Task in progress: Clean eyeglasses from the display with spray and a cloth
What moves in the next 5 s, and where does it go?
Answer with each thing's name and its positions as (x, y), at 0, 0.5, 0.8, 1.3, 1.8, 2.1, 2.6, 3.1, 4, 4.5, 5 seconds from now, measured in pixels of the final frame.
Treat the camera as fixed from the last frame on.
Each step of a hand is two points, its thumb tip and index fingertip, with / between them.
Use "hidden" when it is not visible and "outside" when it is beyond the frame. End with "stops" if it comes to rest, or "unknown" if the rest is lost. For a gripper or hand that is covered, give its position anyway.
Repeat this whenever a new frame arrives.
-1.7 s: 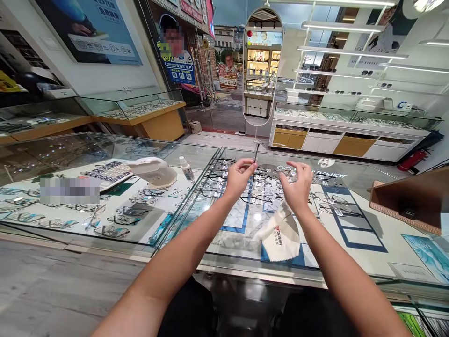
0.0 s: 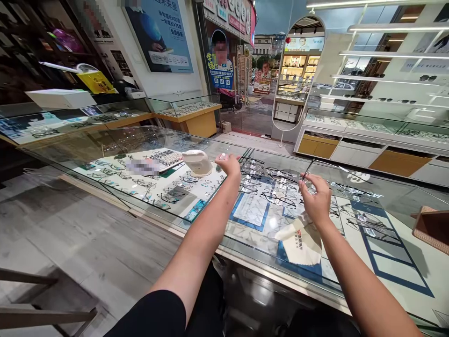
dark-framed eyeglasses: (302, 180) (310, 176) (310, 176) (306, 177) (302, 179) (303, 179) (300, 179) (296, 181) (310, 175) stops
small spray bottle: (224, 160) (258, 156) (276, 165) (284, 166) (281, 174) (283, 176) (284, 177) (284, 176) (291, 187) (264, 164) hidden
left hand: (232, 154)/(221, 152) (265, 148)/(264, 146) (280, 159)/(283, 166) (293, 170)/(289, 164) (277, 152)/(285, 178) (283, 159)/(286, 179) (288, 166)/(287, 181) (288, 165)/(287, 180) (300, 178)/(292, 193) (260, 142)/(266, 164) (225, 143)/(230, 154)
right hand: (301, 181)/(300, 177) (309, 177)/(307, 173) (310, 177)/(307, 173) (308, 175)/(303, 175) (302, 178)/(298, 182) (302, 178)/(297, 181) (301, 179)/(296, 185) (297, 181)/(290, 186) (310, 173)/(302, 177) stops

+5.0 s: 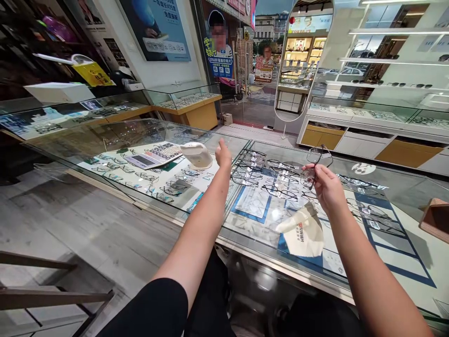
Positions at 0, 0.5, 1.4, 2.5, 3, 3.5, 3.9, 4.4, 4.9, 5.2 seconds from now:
dark-framed eyeglasses: (314, 167) (314, 166) (328, 161) (334, 160) (330, 160) (302, 170) (299, 172) (299, 173) (296, 179) (299, 174)
cream cleaning cloth: (302, 232) (302, 232) (302, 232) hidden (293, 175) (289, 169) (293, 170) (297, 171) (294, 173) (298, 168)
left hand: (224, 134)/(230, 146) (220, 140)/(225, 147) (302, 171)/(288, 181) unknown
right hand: (314, 166)/(307, 168) (314, 166)/(306, 167) (333, 159)/(324, 160) (336, 158)/(327, 159) (333, 159)/(324, 160) (301, 171)/(293, 174) (298, 175)/(289, 177) (299, 176)/(290, 179) (292, 179)/(285, 182) (299, 174)/(291, 177)

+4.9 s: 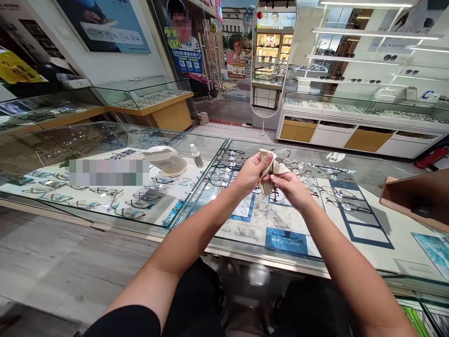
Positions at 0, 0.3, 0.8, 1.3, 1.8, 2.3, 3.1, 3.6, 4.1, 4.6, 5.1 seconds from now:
dark-framed eyeglasses: (273, 175) (276, 170) (274, 173) (279, 168) (282, 166) (283, 179) (279, 165) stops
cream cleaning cloth: (270, 170) (273, 165) (271, 170) (275, 167) (273, 167) (257, 205) (269, 193) (271, 192) (275, 191) stops
left hand: (274, 155)/(270, 163) (274, 159)/(273, 157) (276, 155)/(272, 162) (283, 163)/(277, 158) (267, 148)/(272, 154) (270, 168)/(267, 179) (279, 173)/(281, 176) (281, 174)/(280, 183) (285, 178)/(284, 178) (284, 182)/(285, 179) (284, 171)/(281, 179)
right hand: (270, 176)/(263, 180) (276, 171)/(269, 174) (273, 174)/(268, 178) (278, 170)/(273, 176) (282, 167)/(274, 173) (286, 187)/(287, 190) (281, 162)/(281, 168) (283, 165)/(285, 169) stops

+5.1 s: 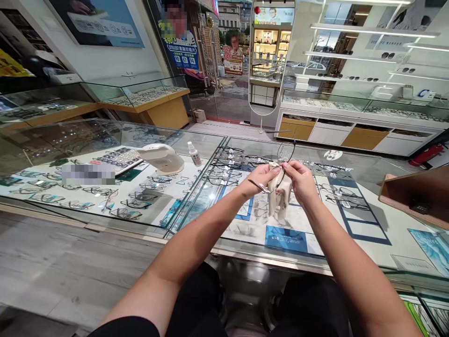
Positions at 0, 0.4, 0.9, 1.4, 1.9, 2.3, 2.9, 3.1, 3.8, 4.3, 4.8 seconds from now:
dark-framed eyeglasses: (282, 164) (285, 163) (288, 164) (282, 171) (279, 175) (277, 178) (278, 174) stops
cream cleaning cloth: (279, 190) (274, 192) (272, 173) (269, 176) (266, 181) (267, 188) (270, 175) (268, 176) (267, 179) (267, 176) (268, 176)
left hand: (286, 169)/(281, 177) (290, 177)/(285, 178) (273, 158)/(274, 167) (270, 158)/(271, 170) (277, 173)/(275, 172) (282, 175)/(273, 179) (280, 168)/(275, 167) (281, 166)/(275, 165) (279, 165)/(274, 168) (279, 171)/(274, 166) (276, 168)/(271, 165)
right hand: (283, 164)/(285, 169) (286, 162)/(285, 164) (291, 162)/(289, 165) (282, 172)/(281, 176) (280, 175)/(281, 180) (277, 178)/(282, 183) (279, 173)/(278, 177) (276, 174)/(275, 179) (275, 174)/(272, 179) (277, 173)/(274, 179) (278, 172)/(275, 177)

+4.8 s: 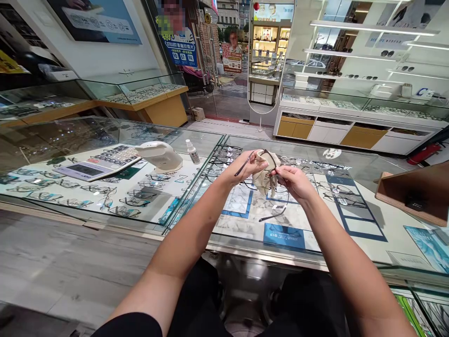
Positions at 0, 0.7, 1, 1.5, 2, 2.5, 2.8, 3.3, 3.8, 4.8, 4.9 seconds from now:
dark-framed eyeglasses: (275, 171) (277, 171) (275, 171) (276, 172) (287, 166) (300, 155) (302, 155) (286, 163) (281, 161) stops
cream cleaning cloth: (266, 173) (267, 173) (266, 175) (265, 175) (266, 175) (279, 205) (278, 212) stops
left hand: (273, 165)/(269, 163) (273, 162)/(269, 164) (275, 158)/(267, 165) (278, 167)/(271, 164) (270, 147)/(266, 162) (292, 192)/(287, 194) (290, 185)/(286, 182) (277, 157)/(275, 165) (280, 164)/(278, 167) (270, 157)/(272, 153) (273, 159)/(273, 156)
right hand: (275, 169)/(273, 175) (278, 166)/(275, 173) (276, 169)/(273, 176) (276, 168)/(273, 175) (291, 159)/(288, 165) (305, 151)/(302, 152) (311, 148)/(307, 148) (301, 153)/(299, 152) (284, 162)/(283, 162) (282, 163)/(280, 164) (282, 163)/(280, 165)

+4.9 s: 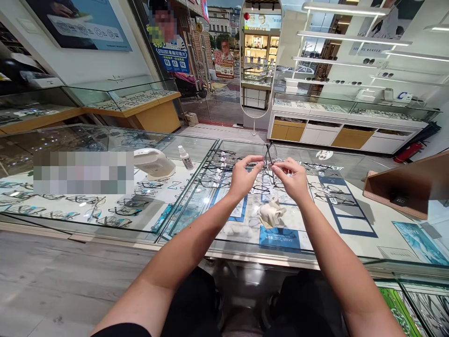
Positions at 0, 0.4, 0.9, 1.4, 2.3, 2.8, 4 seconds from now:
dark-framed eyeglasses: (269, 164) (268, 164) (267, 165) (265, 175) (303, 86) (303, 89) (298, 96)
left hand: (264, 162)/(265, 160) (269, 165)/(265, 163) (267, 165)/(265, 165) (270, 179)/(266, 180) (261, 77)/(258, 78) (257, 76)/(258, 72) (259, 84)/(256, 84)
right hand: (272, 166)/(271, 168) (270, 168)/(269, 170) (281, 161)/(278, 164) (282, 165)/(280, 162) (345, 88)/(343, 89) (350, 92)/(348, 88) (335, 97)/(333, 98)

